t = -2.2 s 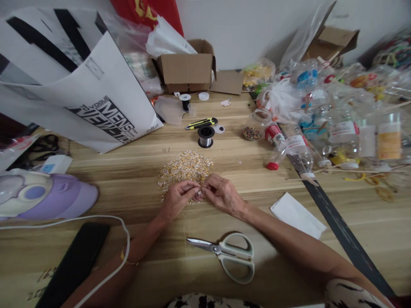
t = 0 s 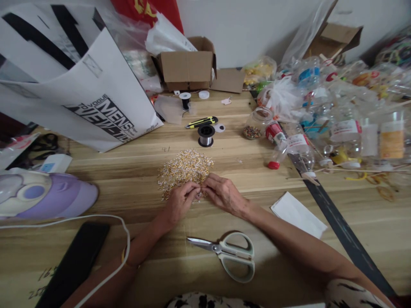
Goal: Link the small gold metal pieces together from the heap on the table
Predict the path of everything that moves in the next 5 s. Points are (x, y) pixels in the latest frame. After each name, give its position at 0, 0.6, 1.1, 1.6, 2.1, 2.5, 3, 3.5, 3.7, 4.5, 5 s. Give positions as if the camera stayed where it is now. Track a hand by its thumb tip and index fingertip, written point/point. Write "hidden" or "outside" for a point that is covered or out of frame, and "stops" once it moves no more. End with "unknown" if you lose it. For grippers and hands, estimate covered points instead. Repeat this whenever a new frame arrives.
left hand: (199, 190)/(201, 193) (198, 189)/(199, 191) (201, 188)/(201, 188) (201, 188)/(197, 185) (201, 187)/(198, 189) (201, 188)/(201, 185) stops
right hand: (205, 189)/(202, 192) (204, 189)/(201, 193) (205, 188)/(204, 191) (199, 200)/(202, 193) (202, 194)/(200, 196) (203, 187)/(204, 190) (204, 184)/(204, 189) (204, 187)/(203, 187) (204, 189)/(202, 189) (204, 194)/(199, 185) (206, 189)/(200, 189)

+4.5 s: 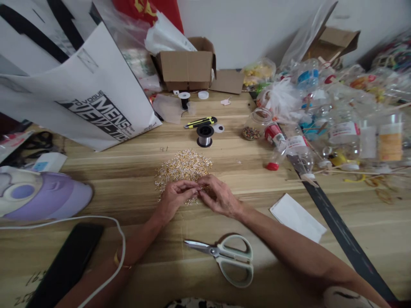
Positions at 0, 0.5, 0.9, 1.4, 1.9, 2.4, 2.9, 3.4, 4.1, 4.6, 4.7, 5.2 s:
right hand: (202, 195)/(197, 186) (203, 190)/(198, 190) (203, 191)/(197, 191) (203, 194)/(200, 188) (201, 196)/(202, 193) (203, 191)/(201, 192) (201, 194)/(200, 192) (203, 192)/(201, 191) (203, 190)/(199, 191) (203, 189)/(199, 190) (203, 191)/(199, 189) (198, 202)/(196, 196)

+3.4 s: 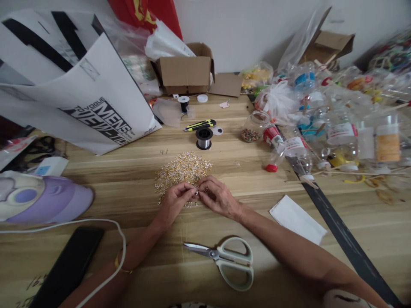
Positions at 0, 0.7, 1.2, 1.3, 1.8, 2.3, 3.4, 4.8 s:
right hand: (202, 195)/(200, 194) (202, 192)/(199, 194) (202, 192)/(199, 192) (202, 193)/(198, 191) (197, 204)/(195, 198) (200, 200)/(196, 196) (204, 193)/(202, 195) (202, 196)/(198, 197)

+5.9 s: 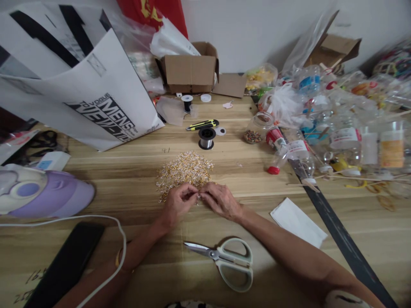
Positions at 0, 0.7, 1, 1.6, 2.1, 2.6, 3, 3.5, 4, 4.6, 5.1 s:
small chain of linked gold pieces: (199, 196) (200, 194) (201, 192) (201, 192) (202, 193) (206, 191) (207, 189) (206, 188) (201, 188) stops
left hand: (198, 195)/(198, 196) (199, 194)/(202, 198) (199, 195)/(203, 198) (197, 198)/(204, 198) (197, 199)/(204, 199) (199, 196)/(207, 196) (203, 193)/(207, 189) (203, 192)/(204, 194) (199, 187)/(198, 193) stops
right hand: (202, 196)/(201, 197) (203, 192)/(201, 194) (202, 190)/(203, 194) (202, 190)/(204, 194) (202, 192)/(204, 194) (206, 190)/(207, 189) (207, 190)/(201, 181) (205, 188)/(201, 178) (203, 186)/(201, 184) (203, 189)/(203, 191) (204, 188)/(204, 191)

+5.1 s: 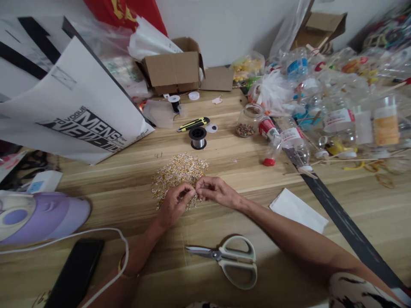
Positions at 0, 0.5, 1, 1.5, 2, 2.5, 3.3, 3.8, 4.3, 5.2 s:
left hand: (194, 191)/(194, 197) (193, 192)/(193, 191) (195, 194)/(196, 194) (194, 193)/(195, 195) (194, 195)/(195, 197) (191, 190)/(192, 194) (190, 188)/(188, 194) (189, 186)/(186, 192) (190, 188)/(189, 192) (188, 190)/(189, 193)
right hand: (197, 191)/(198, 194) (197, 191)/(198, 193) (198, 192)/(198, 194) (196, 192)/(198, 194) (195, 195)/(197, 195) (197, 190)/(200, 193) (197, 190)/(202, 192) (199, 189)/(203, 191) (198, 189)/(201, 191) (193, 200)/(192, 192)

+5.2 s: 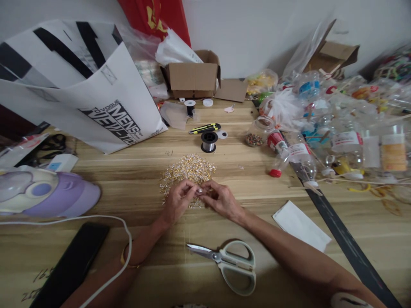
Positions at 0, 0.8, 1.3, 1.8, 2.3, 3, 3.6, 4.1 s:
small chain of linked gold pieces: (199, 190) (199, 190) (198, 190) (199, 192) (201, 192) (205, 194) stops
left hand: (198, 187)/(198, 191) (196, 188)/(198, 190) (197, 188)/(197, 193) (200, 188)/(198, 192) (200, 191)/(199, 195) (207, 196)/(203, 192) (207, 199)/(205, 197) (207, 200)/(204, 199)
right hand: (200, 198)/(200, 191) (204, 195)/(200, 193) (203, 198)/(200, 197) (204, 198)/(201, 199) (203, 196)/(203, 197) (204, 195)/(205, 197) stops

